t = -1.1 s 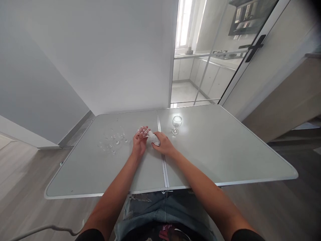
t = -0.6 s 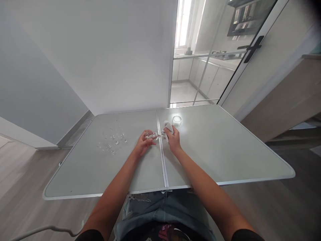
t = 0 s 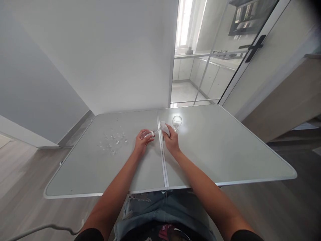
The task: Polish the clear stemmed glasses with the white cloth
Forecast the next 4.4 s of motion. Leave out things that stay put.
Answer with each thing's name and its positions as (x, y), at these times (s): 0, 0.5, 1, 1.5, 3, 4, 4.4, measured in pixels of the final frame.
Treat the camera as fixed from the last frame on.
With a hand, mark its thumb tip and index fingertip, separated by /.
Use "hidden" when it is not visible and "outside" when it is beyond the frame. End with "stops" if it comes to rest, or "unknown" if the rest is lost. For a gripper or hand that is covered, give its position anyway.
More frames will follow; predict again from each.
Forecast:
right hand: (164, 130)/(162, 126) (167, 128)/(163, 125) (167, 127)/(164, 128) stops

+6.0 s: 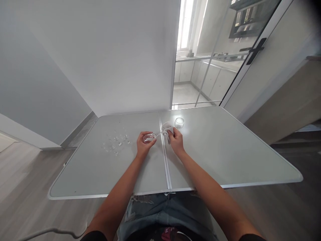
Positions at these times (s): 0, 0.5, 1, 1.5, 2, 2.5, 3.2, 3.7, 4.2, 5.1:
white cloth: (167, 131) (164, 131) (161, 137) (176, 138) (163, 139) (169, 136) (190, 134) (187, 137) (186, 136) (197, 136)
clear stemmed glass: (151, 137) (151, 137) (154, 140) (151, 138) (153, 139) (165, 131) (191, 127) (188, 129) stops
left hand: (156, 139)/(150, 134) (156, 139)/(150, 134) (159, 144)/(155, 137) (156, 139)/(151, 135) (159, 141)/(152, 135) (160, 144)/(153, 132) (155, 136)/(154, 139) (156, 137)/(155, 139) (156, 137)/(155, 140) (155, 136)/(152, 145)
right hand: (169, 131)/(170, 136) (167, 135)/(163, 130) (163, 139)/(159, 139) (178, 133)/(176, 137) (163, 140)/(160, 137) (168, 134)/(166, 135) (191, 127)/(190, 128) (186, 130)/(186, 130) (186, 130)/(186, 130) (186, 131)/(193, 133)

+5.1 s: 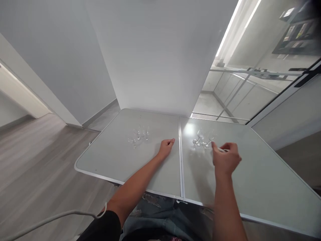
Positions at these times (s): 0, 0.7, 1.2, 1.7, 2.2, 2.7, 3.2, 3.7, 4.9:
white cloth: (222, 151) (149, 137) (183, 143) (184, 144) (175, 143) (173, 143) (181, 134) (177, 143) (183, 147)
clear stemmed glass: (146, 133) (147, 133) (169, 141) (172, 135) (167, 133) (168, 135) (172, 141) (174, 144) (180, 147)
left hand: (175, 139)/(169, 147) (175, 138)/(172, 144) (165, 132)/(174, 142) (177, 143)/(175, 145) (173, 138)/(171, 140) (168, 136)/(167, 136) (172, 144)/(170, 140) (173, 147)/(170, 145) (177, 151)/(174, 146)
right hand: (210, 143)/(218, 146) (142, 134)/(147, 126) (177, 133)/(176, 130) (193, 135)/(186, 131) (180, 141)/(177, 135) (180, 139)/(178, 142) (188, 140)/(190, 139) (183, 139)/(181, 133) (190, 145)/(186, 136)

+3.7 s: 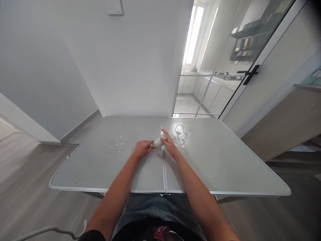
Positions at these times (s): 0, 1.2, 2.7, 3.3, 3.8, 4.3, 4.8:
right hand: (162, 138)/(161, 132) (169, 142)/(165, 135) stops

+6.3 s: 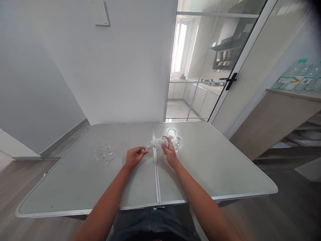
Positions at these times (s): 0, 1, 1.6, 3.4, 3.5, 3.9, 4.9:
white cloth: (160, 143) hidden (152, 159) (157, 152) (156, 151) (153, 147) (160, 154)
clear stemmed glass: (151, 145) (153, 148) (150, 158) (154, 153) (154, 152) (150, 150) (157, 154)
left hand: (147, 151)/(145, 150) (149, 155)/(149, 156) (150, 160)/(147, 164) (153, 158)/(150, 158) (152, 156)/(150, 155) (149, 150)/(148, 152) (153, 156)/(151, 158)

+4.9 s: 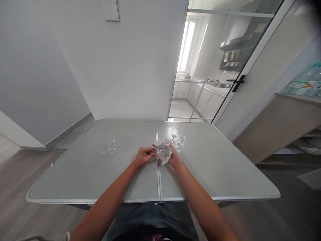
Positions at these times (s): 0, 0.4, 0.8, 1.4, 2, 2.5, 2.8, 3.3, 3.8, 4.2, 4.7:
white cloth: (164, 151) (158, 148) (158, 141) (159, 147) (153, 148) (154, 149) (153, 153) (155, 147) (156, 147) (158, 158) (154, 151)
clear stemmed glass: (160, 151) (155, 146) (156, 148) (157, 146) (150, 139) (146, 144) (148, 142) stops
left hand: (156, 153)/(154, 155) (152, 146)/(151, 149) (156, 153)/(153, 155) (154, 148)/(152, 152) (151, 143)/(150, 145) (152, 144)/(149, 141) (150, 144)/(150, 139) (151, 144)/(149, 138) (151, 144)/(149, 138) (146, 147)/(151, 140) (147, 145)/(150, 139)
right hand: (162, 141)/(159, 146) (161, 141)/(161, 143) (161, 145)/(159, 144) (163, 140)/(160, 141) (155, 146)/(150, 147) (152, 152)/(152, 145) (151, 151)/(151, 152) (154, 150)/(156, 151) (155, 151)/(156, 151) (154, 152)/(153, 155) (151, 152)/(153, 153)

